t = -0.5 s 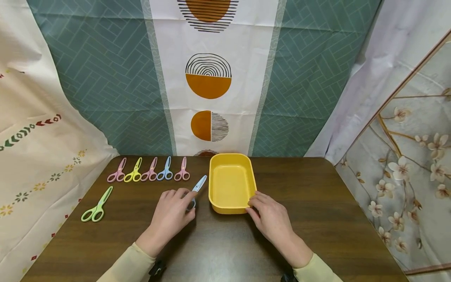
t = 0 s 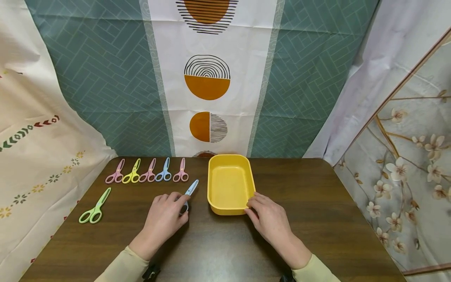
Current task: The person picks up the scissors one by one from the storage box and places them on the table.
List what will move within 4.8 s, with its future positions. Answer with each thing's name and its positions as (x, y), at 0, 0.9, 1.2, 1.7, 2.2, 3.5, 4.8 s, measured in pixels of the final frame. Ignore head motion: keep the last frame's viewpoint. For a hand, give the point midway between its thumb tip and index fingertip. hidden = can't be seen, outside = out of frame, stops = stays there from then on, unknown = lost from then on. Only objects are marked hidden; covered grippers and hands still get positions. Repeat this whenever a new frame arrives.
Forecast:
light blue scissors: (187, 195) (180, 199) (179, 200) (178, 200) (178, 200) (175, 201) (156, 203)
left hand: (184, 204) (178, 209) (177, 210) (177, 211) (180, 214) (177, 220) (161, 217)

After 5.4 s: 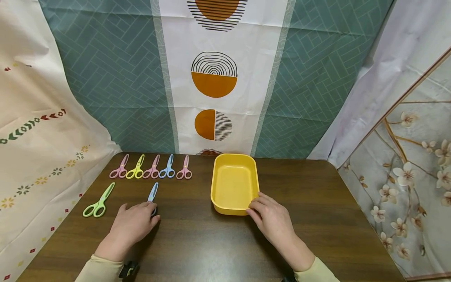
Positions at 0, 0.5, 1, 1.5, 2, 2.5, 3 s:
light blue scissors: (150, 200) (139, 200) (132, 199) (128, 198) (124, 197) (123, 197) hidden
left hand: (156, 213) (144, 212) (137, 211) (132, 211) (129, 209) (128, 208) unknown

